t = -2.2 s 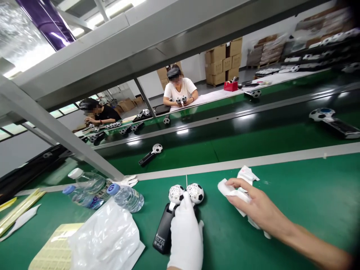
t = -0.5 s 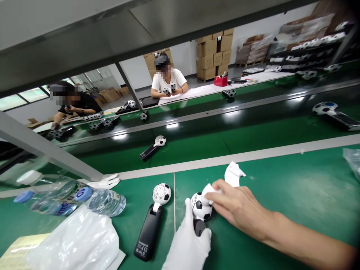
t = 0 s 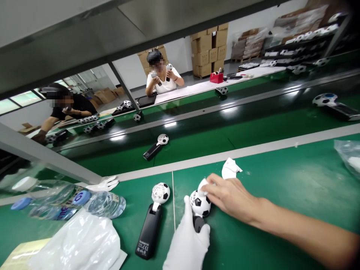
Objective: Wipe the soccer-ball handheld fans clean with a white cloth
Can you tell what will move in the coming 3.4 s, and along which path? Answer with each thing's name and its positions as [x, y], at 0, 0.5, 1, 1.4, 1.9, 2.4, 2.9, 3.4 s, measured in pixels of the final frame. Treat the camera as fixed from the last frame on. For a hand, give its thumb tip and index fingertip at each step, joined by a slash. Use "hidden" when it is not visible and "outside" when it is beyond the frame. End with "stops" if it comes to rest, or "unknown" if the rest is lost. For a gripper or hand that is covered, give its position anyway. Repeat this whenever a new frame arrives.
white wiping cloth: [203, 187] [205, 198] [212, 188] [210, 186] [202, 182] [203, 184] [204, 191] [200, 188]
left hand: [204, 225]/[184, 201] [203, 227]/[185, 201] [203, 225]/[184, 201] [203, 228]/[185, 201] [205, 230]/[186, 200] [206, 228]/[188, 201] [206, 223]/[192, 202] [208, 224]/[198, 208]
right hand: [213, 197]/[204, 197] [214, 203]/[205, 202] [218, 198]/[209, 197] [218, 193]/[211, 194] [211, 189]/[207, 192] [211, 190]/[207, 194] stops

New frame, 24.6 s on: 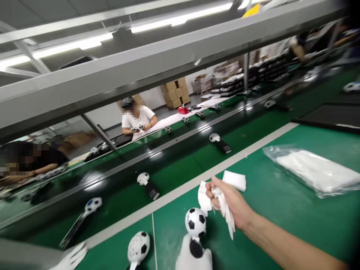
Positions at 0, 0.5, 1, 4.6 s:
soccer-ball handheld fan with black handle: hidden [195, 245] [195, 257] [174, 244]
white wiping cloth: [219, 203] [186, 228] hidden [231, 266]
right hand: [209, 178]/[209, 190] [178, 217]/[171, 220] [181, 236]/[167, 232] [195, 237]/[190, 222]

